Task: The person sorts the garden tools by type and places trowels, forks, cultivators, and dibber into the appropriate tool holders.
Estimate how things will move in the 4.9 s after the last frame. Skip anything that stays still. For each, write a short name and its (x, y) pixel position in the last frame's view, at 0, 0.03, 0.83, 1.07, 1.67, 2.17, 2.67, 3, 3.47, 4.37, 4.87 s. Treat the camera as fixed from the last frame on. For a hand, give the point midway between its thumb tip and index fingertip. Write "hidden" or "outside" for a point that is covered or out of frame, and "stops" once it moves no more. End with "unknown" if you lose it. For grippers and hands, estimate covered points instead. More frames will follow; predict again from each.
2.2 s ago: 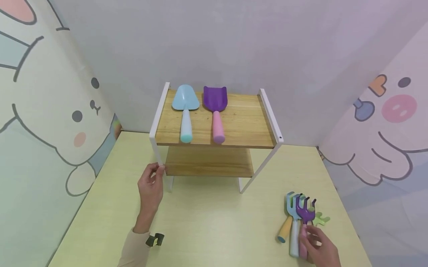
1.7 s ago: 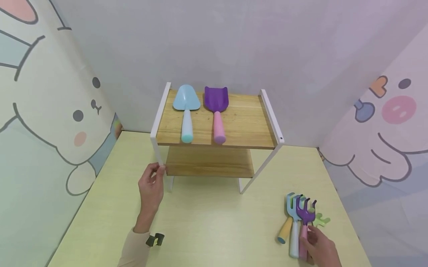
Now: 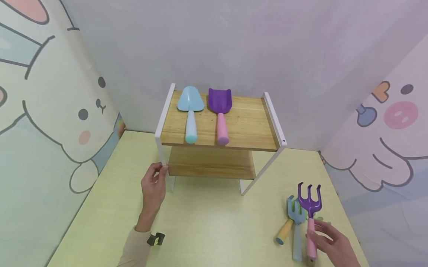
purple cultivator with pink handle: (311, 219) (311, 218) (302, 215) (299, 214) (285, 212) (271, 210) (257, 203) (250, 196) (240, 190) (223, 176) (215, 167)
right hand: (314, 230) (313, 229) (304, 225) (300, 224) (288, 222) (274, 220) (259, 214) (253, 206) (241, 201) (226, 186) (216, 176)

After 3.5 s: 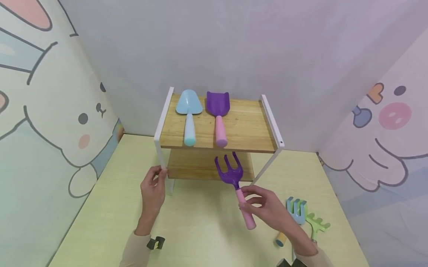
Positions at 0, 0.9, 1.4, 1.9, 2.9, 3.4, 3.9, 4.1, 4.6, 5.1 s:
purple cultivator with pink handle: (239, 191) (222, 177) (214, 169) (206, 161) (197, 155) (192, 155) (189, 154) stops
right hand: (240, 202) (225, 187) (215, 178) (206, 168) (195, 156) (193, 149) (188, 152) (189, 150) (192, 153) (198, 159)

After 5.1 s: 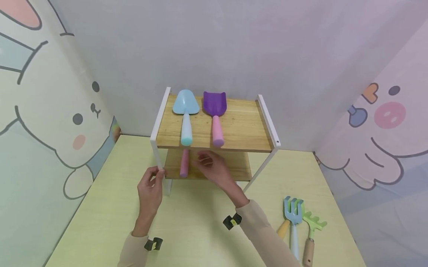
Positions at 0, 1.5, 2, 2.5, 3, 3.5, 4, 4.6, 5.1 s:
right hand: (195, 159) (222, 176) (230, 182) (239, 189) (249, 195) (262, 200) (275, 206) (288, 216) (296, 224)

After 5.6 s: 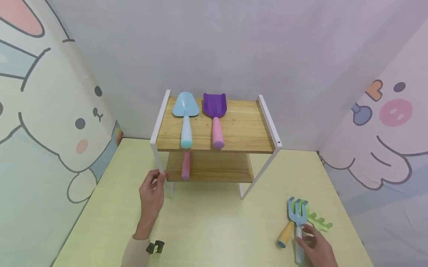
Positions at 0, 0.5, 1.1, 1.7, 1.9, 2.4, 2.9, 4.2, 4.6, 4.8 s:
light blue garden fork: (298, 227) (297, 226) (296, 224) (291, 218) (289, 216) (282, 208) hidden (256, 199) (250, 194) (246, 191)
right hand: (302, 235) (298, 239) (301, 235) (299, 228) (298, 226) (296, 222) (292, 219) (269, 216) (261, 212) (255, 208)

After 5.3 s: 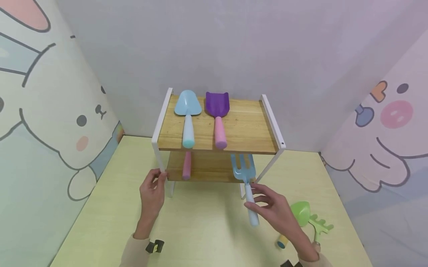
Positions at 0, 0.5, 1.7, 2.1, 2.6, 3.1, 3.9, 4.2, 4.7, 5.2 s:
light blue garden fork: (247, 185) (240, 177) (224, 160) (220, 157) (216, 156) stops
right hand: (249, 198) (241, 189) (222, 171) (217, 166) (214, 162) (212, 159) (217, 157) (220, 160) (226, 167) (234, 174)

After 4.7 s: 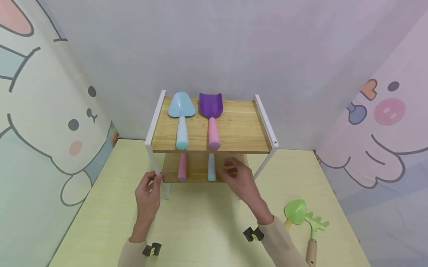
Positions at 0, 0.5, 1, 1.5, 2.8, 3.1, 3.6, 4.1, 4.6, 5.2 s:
right hand: (221, 167) (229, 174) (238, 184) (251, 193) (275, 212) (279, 216) (286, 223) (287, 230) stops

